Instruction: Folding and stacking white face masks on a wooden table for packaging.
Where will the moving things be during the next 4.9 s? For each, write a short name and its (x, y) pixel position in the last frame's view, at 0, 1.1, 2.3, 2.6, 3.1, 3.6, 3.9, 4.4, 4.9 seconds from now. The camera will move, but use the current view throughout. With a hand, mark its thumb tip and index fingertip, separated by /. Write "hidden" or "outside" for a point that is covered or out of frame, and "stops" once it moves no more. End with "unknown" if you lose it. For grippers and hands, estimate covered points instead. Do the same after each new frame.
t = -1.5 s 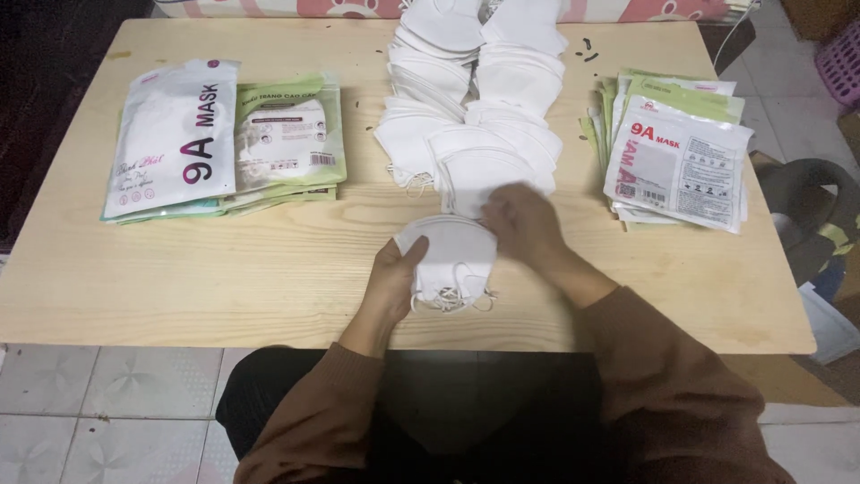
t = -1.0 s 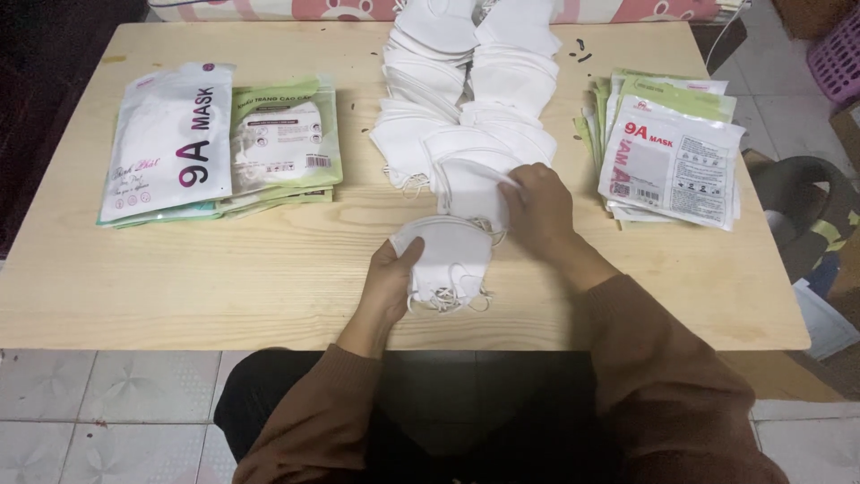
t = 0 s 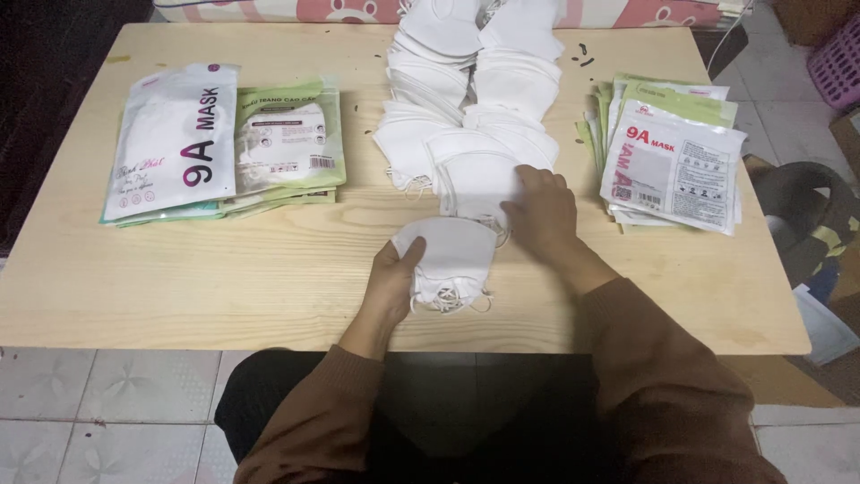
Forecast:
stack of folded white face masks: (447, 261) (449, 259) (434, 278) (441, 258) (442, 253) (442, 257) (444, 252) (442, 266) (433, 251)
left hand: (424, 236)/(424, 231) (428, 241)/(424, 236) (419, 236)/(401, 213) (385, 219)/(401, 233) (389, 235)/(401, 236) (391, 246)/(409, 240) (401, 243)/(408, 233) (384, 229)/(417, 226) (423, 242)/(429, 235)
right hand: (510, 204)/(520, 171) (542, 170)/(544, 167) (461, 265)/(444, 244) (452, 291)/(445, 232) (455, 278)/(457, 213) (454, 273)/(455, 204) (459, 271)/(469, 200) (449, 269)/(450, 244) (470, 242)/(444, 225)

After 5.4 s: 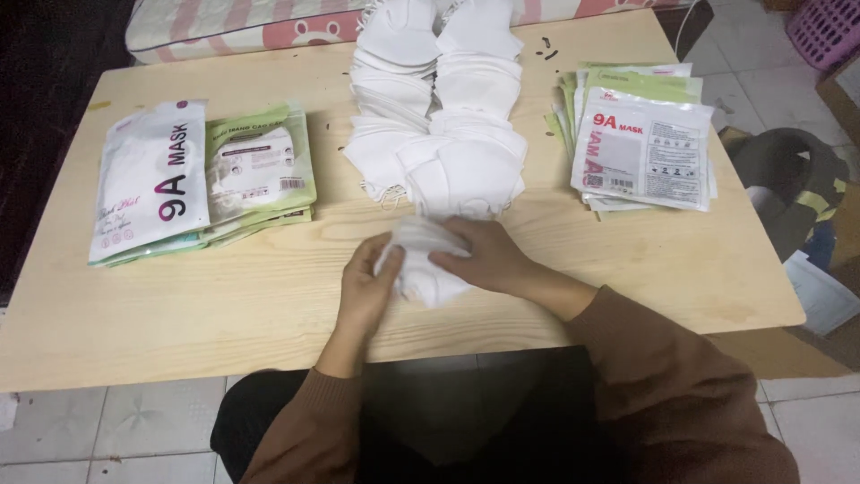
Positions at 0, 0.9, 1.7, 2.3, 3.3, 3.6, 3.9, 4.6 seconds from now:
stack of folded white face masks: (427, 261) (394, 301) (400, 297) (401, 296) stops
left hand: (402, 251)/(393, 233) (361, 246)/(402, 246) (370, 246)/(412, 249) (369, 238)/(410, 250) (366, 242)/(393, 260) stops
right hand: (428, 257)/(435, 233) (407, 297)/(401, 274) (413, 281)/(400, 237) (419, 280)/(401, 266) (400, 301)/(393, 273) (416, 283)/(399, 250) (398, 302)/(389, 268) (399, 301)/(391, 272)

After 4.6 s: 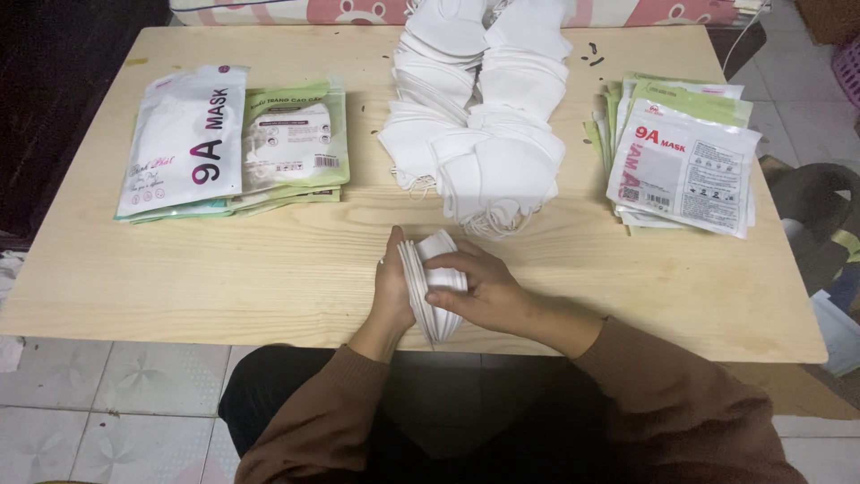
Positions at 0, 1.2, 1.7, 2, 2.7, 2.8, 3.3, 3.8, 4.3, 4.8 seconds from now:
stack of folded white face masks: (431, 285) (434, 284) (435, 284) (437, 284) (494, 181) (488, 194) (383, 212) (375, 208) (381, 218) (383, 219)
left hand: (397, 229)/(422, 245) (397, 228)/(426, 246) (399, 229)/(425, 248) (401, 229)/(425, 247) (397, 231)/(364, 210) (435, 240)/(434, 224) (388, 226)/(361, 202) (376, 218)/(349, 201) (384, 228)/(367, 204) (382, 227)/(370, 200)
right hand: (427, 293)/(422, 262) (425, 296)/(419, 261) (431, 283)/(421, 260) (428, 288)/(427, 259) (524, 198)/(543, 163) (508, 211)/(527, 174) (450, 276)/(454, 244) (458, 280)/(456, 277) (463, 273)/(480, 237) (468, 276)/(480, 241)

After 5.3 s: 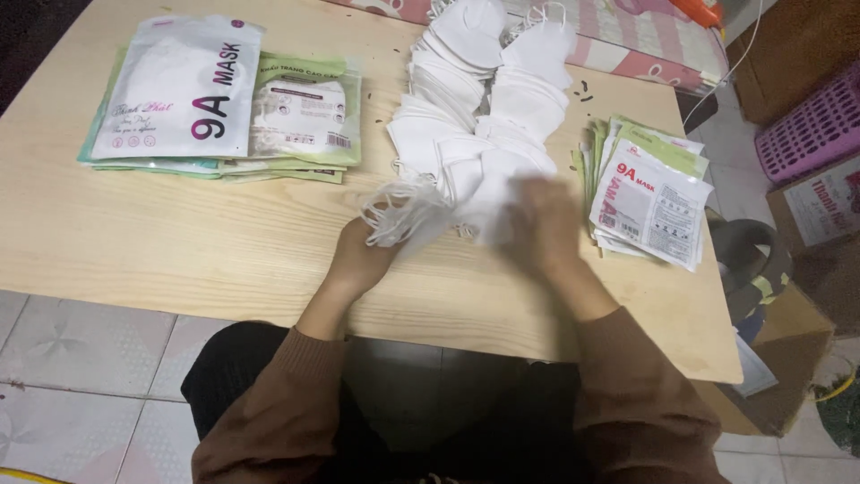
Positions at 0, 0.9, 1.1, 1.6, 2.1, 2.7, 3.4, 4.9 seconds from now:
stack of folded white face masks: (414, 215) (454, 239) (448, 240) (394, 201) (338, 183) (366, 200) (519, 215) (461, 264)
white and red 9A mask pouch: (649, 202) (649, 202) (649, 202) (653, 205) (638, 175) (398, 287) (388, 268) (385, 281)
single folded white face mask: (489, 202) (521, 202) (521, 202) (521, 202) (521, 202) (521, 202) hidden hidden
left hand: (408, 233)/(405, 211) (450, 266)/(426, 203) (448, 266)/(428, 220) (410, 225)/(379, 192) (358, 198)/(321, 159) (372, 224)/(349, 191) (459, 267)/(439, 221) (433, 261)/(427, 226)
right hand: (514, 209)/(517, 183) (456, 261)/(482, 194) (453, 267)/(472, 199) (593, 223)/(612, 208) (590, 209)/(599, 180) (436, 181)/(402, 196) (531, 229)/(537, 207) (458, 283)/(465, 248)

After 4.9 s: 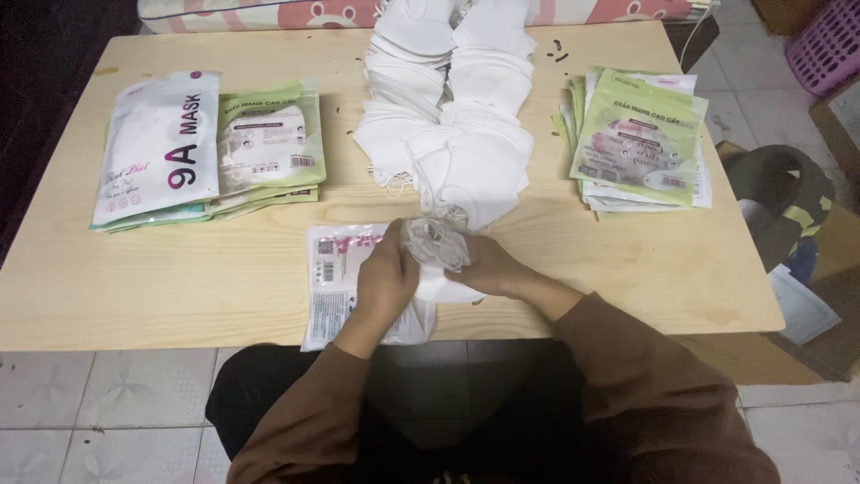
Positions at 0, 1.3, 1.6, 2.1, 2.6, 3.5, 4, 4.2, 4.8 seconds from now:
stack of folded white face masks: (439, 255) (404, 275) (396, 291) hidden hidden hidden hidden hidden hidden
white and red 9A mask pouch: (370, 285) (399, 292) (406, 302) (427, 322) (429, 281) (404, 244) (345, 156) (291, 149) (261, 141)
left hand: (409, 257)/(401, 224) (449, 276)/(435, 234) (449, 279)/(438, 238) (443, 272)/(414, 236) (399, 239)/(406, 257) (352, 218)/(360, 224) (318, 243)/(293, 222) (333, 254)/(318, 232) (358, 242)/(347, 221)
right hand: (437, 274)/(445, 239) (411, 284)/(415, 277) (422, 284)/(424, 275) (436, 277)/(434, 267) (485, 204)/(485, 191) (444, 269)/(444, 239) (365, 170)/(395, 152) (307, 155)/(344, 136) (361, 136)/(371, 111)

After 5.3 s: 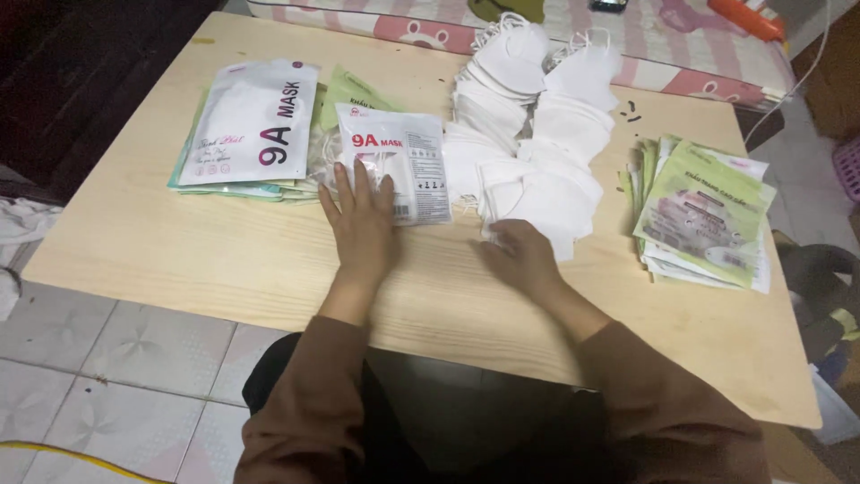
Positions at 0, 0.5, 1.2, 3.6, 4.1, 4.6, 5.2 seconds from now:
white and red 9A mask pouch: (392, 164) (399, 150) (398, 143) (240, 262) (220, 254) (239, 254) (239, 254)
left hand: (383, 220)/(387, 181) (369, 211)/(373, 172) (328, 174)/(328, 158) unknown
right hand: (484, 248)/(491, 226) (428, 206)/(414, 167) (428, 180)/(410, 150) (243, 300)/(217, 278) (248, 317)/(213, 279) (554, 237)/(564, 213) (543, 234)/(539, 224)

